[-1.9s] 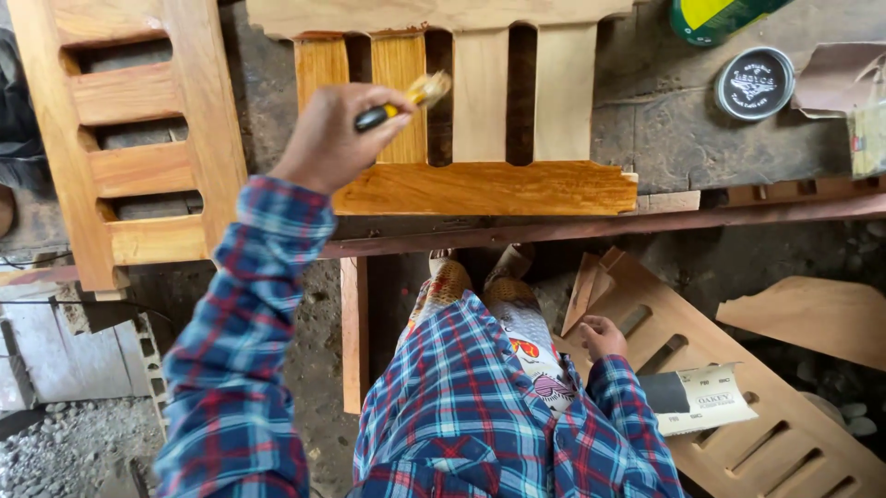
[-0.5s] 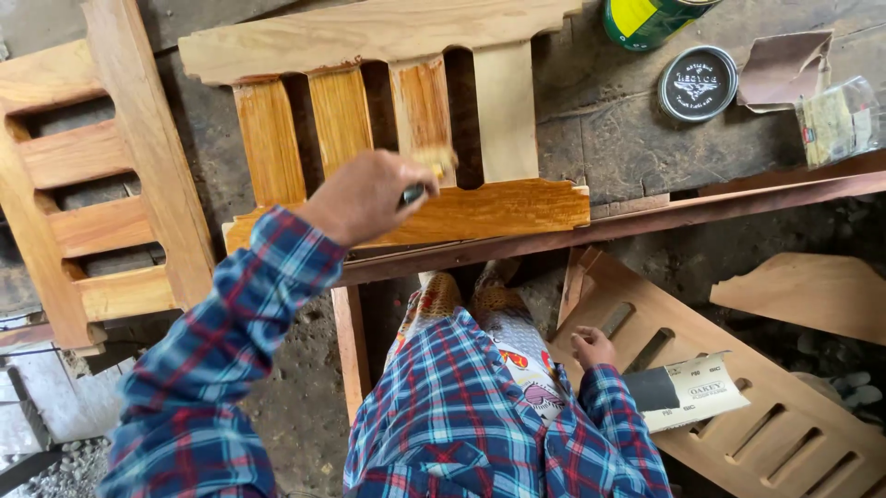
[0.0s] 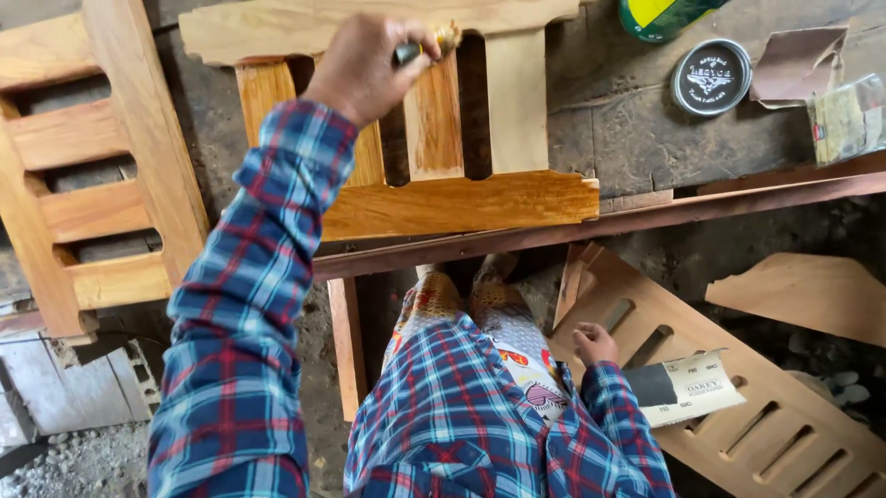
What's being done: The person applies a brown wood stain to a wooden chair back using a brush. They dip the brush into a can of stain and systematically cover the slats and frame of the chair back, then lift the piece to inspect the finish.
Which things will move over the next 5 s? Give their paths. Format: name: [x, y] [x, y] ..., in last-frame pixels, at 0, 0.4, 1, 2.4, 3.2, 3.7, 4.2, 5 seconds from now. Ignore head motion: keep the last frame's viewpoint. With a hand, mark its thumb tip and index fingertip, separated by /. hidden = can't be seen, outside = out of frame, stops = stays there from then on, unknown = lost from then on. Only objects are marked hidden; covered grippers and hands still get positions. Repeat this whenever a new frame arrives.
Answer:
paintbrush with black and yellow handle: [428, 46] [420, 154] [399, 179] [433, 59] [387, 85] [413, 169] [429, 153] [378, 148]
left hand: [428, 66]/[437, 60] [415, 169]/[424, 165] [394, 205]/[399, 201] [425, 94]/[436, 81] [387, 121]/[395, 112] [420, 188]/[419, 181] [418, 180]/[431, 162] [377, 159]/[383, 142]
right hand: [575, 331]/[576, 328] [568, 331]/[573, 324] [567, 331]/[572, 325] [571, 326]/[576, 320] [575, 319]/[579, 312] [575, 316]/[578, 310] [576, 324]/[580, 317] [576, 326]/[580, 319]

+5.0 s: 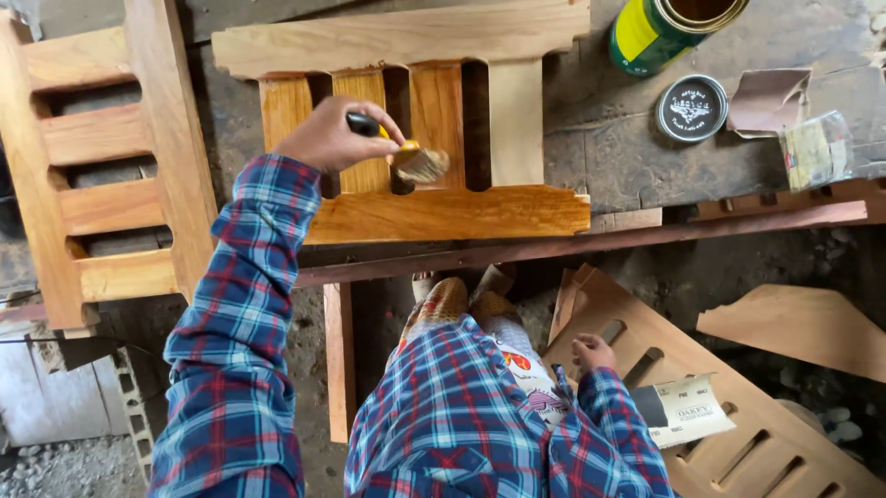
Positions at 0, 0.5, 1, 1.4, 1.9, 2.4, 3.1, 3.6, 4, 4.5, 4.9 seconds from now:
paintbrush with black and yellow handle: [396, 145] [429, 153] [418, 54] [409, 165] [431, 151] [414, 81] [437, 88] [410, 202] [409, 105] [494, 148] [517, 61]
left hand: [394, 156]/[401, 140] [426, 176]/[436, 173] [422, 59]/[428, 61] [401, 181]/[409, 175] [429, 178]/[430, 163] [414, 104]/[416, 97] [437, 109]/[446, 103] [409, 219]/[416, 214] [412, 128]/[419, 128] [504, 170]/[506, 152] [531, 80]/[529, 78]
right hand: [572, 342]/[576, 336] [572, 337]/[573, 337] [574, 340]/[575, 339] [564, 346]/[569, 340] [570, 346]/[575, 340] [567, 342]/[572, 336] [578, 335]/[578, 333] [570, 341]/[575, 335] [575, 332]/[578, 327] [572, 333]/[577, 328] [582, 355]/[583, 353]

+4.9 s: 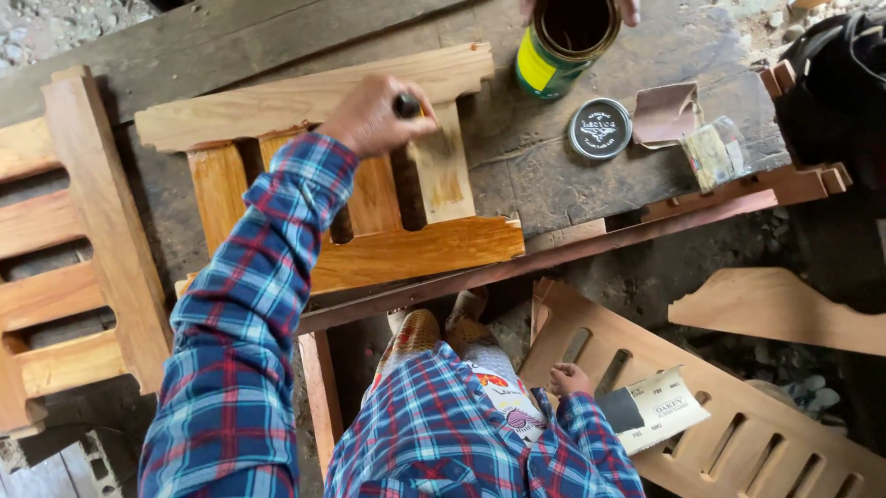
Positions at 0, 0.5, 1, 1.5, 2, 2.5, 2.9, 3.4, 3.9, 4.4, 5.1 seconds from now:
paintbrush with black and yellow handle: [418, 112] [454, 226] [424, 135] [409, 142] [419, 212] [401, 182] [435, 120] [406, 106] [432, 205] [403, 127] [411, 173]
left hand: [434, 127]/[432, 126] [452, 245]/[458, 238] [426, 162]/[425, 151] [414, 163]/[418, 154] [423, 227]/[426, 221] [408, 192]/[403, 194] [434, 143]/[438, 137] [411, 121]/[415, 109] [438, 217]/[440, 212] [413, 141]/[417, 129] [416, 181]/[416, 171]
right hand: [552, 369]/[554, 367] [543, 362]/[548, 357] [549, 366]/[553, 362] [549, 353]/[553, 348] [543, 360]/[547, 355] [543, 363]/[547, 358] [544, 351]/[548, 346] [554, 351]/[555, 349] [545, 341]/[549, 337] [546, 298]/[539, 296] [525, 242]/[529, 226]

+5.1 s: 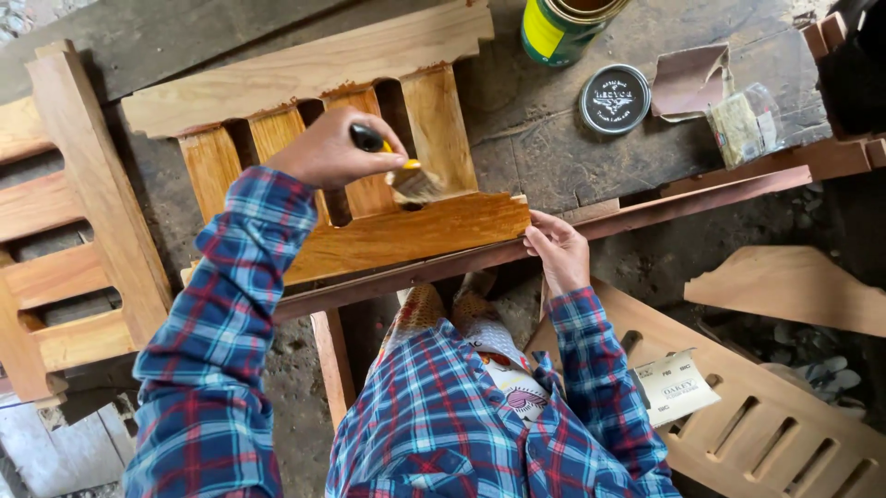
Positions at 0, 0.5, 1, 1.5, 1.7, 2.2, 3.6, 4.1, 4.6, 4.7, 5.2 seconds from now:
paintbrush with black and yellow handle: [396, 162] [419, 152] [418, 160] [399, 79] [441, 114] [388, 77] [387, 108] [424, 166] [376, 173] [389, 168] [342, 241]
left hand: [401, 171]/[401, 159] [432, 153]/[425, 152] [423, 177]/[431, 173] [411, 94]/[412, 84] [447, 126]/[448, 132] [398, 81]/[399, 79] [393, 132]/[389, 127] [428, 185]/[434, 179] [380, 188]/[385, 178] [404, 178]/[407, 171] [345, 238]/[335, 233]
right hand: [526, 229]/[531, 212] [530, 229]/[530, 212] [529, 229]/[529, 213] [529, 230]/[528, 214] [529, 230]/[529, 215] [529, 231]/[528, 216] [527, 233]/[530, 216] [527, 232]/[529, 215] [530, 232]/[529, 214] [530, 233]/[529, 215] [550, 238]/[544, 219]

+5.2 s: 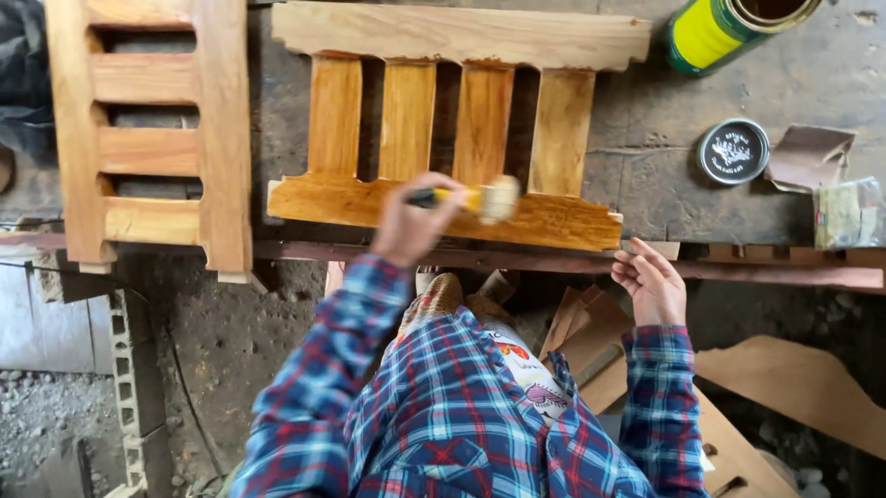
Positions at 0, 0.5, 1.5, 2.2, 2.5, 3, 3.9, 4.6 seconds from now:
paintbrush with black and yellow handle: [464, 199] [377, 217] [520, 91] [377, 17] [539, 73] [267, 1] [262, 24] [255, 40]
left hand: [466, 198]/[461, 190] [401, 217]/[395, 224] [531, 95]/[526, 84] [381, 14]/[378, 38] [545, 81]/[551, 89] [268, 4]/[277, 6] [269, 32]/[272, 27] [260, 45]/[260, 41]
right hand: [636, 260]/[634, 240] [625, 249]/[623, 234] [587, 279]/[591, 267] [578, 287]/[580, 272] [580, 286]/[584, 271] [584, 282]/[584, 266] [590, 284]/[591, 268] [589, 286]/[593, 270]

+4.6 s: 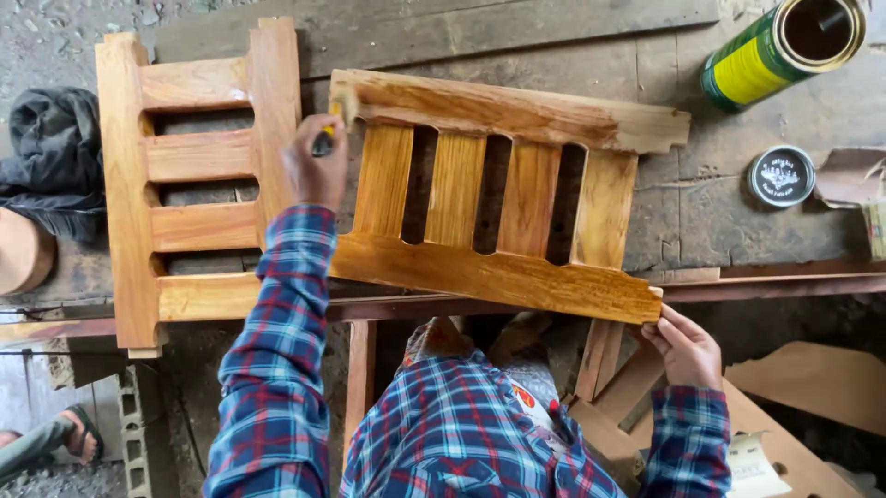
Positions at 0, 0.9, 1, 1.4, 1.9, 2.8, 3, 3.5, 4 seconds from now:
paintbrush with black and yellow handle: [334, 122] [359, 127] [356, 125] [655, 132] [490, 103] [420, 114] [557, 124] [361, 119] [496, 126]
left hand: [337, 126]/[339, 123] [360, 122]/[364, 125] [356, 127]/[366, 128] [670, 129]/[667, 127] [485, 104]/[491, 97] [420, 115]/[424, 110] [574, 129]/[570, 121] [356, 114]/[359, 115] [503, 118]/[504, 107]
right hand: [660, 323]/[660, 306] [662, 322]/[655, 307] [661, 323]/[655, 307] [657, 322]/[659, 305] [669, 310]/[671, 293] [667, 312]/[669, 303] [669, 310]/[671, 301] [679, 309]/[682, 302] [681, 306]/[684, 300]

